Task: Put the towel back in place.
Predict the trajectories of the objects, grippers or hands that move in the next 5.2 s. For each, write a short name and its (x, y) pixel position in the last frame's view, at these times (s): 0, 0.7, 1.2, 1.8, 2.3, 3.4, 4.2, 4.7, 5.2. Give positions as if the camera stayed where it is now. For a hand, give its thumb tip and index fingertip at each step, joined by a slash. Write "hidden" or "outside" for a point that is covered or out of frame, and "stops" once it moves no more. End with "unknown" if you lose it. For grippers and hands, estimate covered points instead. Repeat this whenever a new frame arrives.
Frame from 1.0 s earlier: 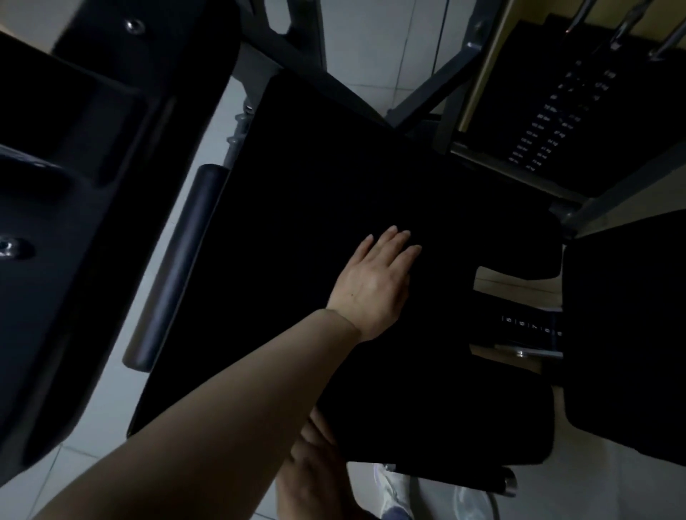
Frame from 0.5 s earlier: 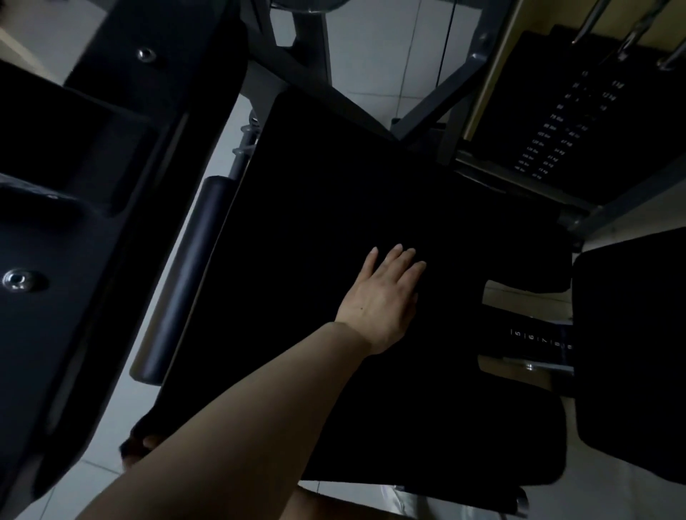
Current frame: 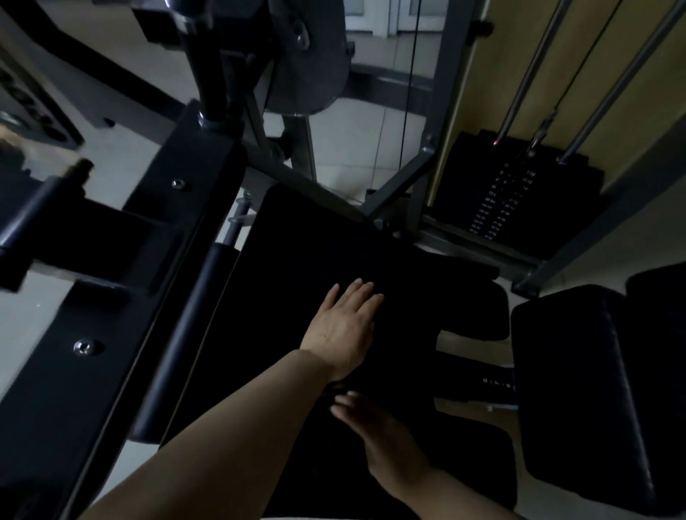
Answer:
dark brown towel: (330, 434) (581, 225) hidden hidden hidden hidden hidden hidden hidden
left hand: (370, 316)/(382, 282) (488, 220)/(500, 154) unknown
right hand: (355, 437)/(332, 394) (640, 213)/(636, 141) unknown

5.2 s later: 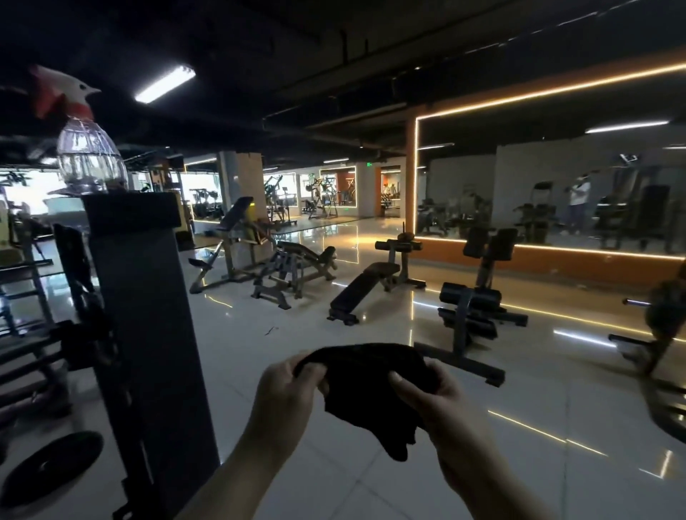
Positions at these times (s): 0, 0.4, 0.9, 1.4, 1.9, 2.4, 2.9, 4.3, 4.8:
dark brown towel: (367, 391) (331, 412) (341, 373) (359, 331) (357, 341) (325, 328) (318, 336) (119, 172) (131, 191)
left hand: (326, 357)/(328, 388) (261, 316)/(251, 335) (312, 309)/(317, 304) (282, 273)/(288, 275) (369, 279)/(359, 284) (315, 274)/(322, 274) (296, 318)/(295, 301) (76, 162)/(56, 145) (81, 185)/(73, 183)
right hand: (387, 378)/(390, 369) (343, 377)/(362, 376) (370, 384)/(378, 361) (429, 305)/(423, 303) (384, 256)/(350, 287) (348, 320)/(334, 327) (336, 300)/(331, 311) (150, 159)/(151, 155) unknown

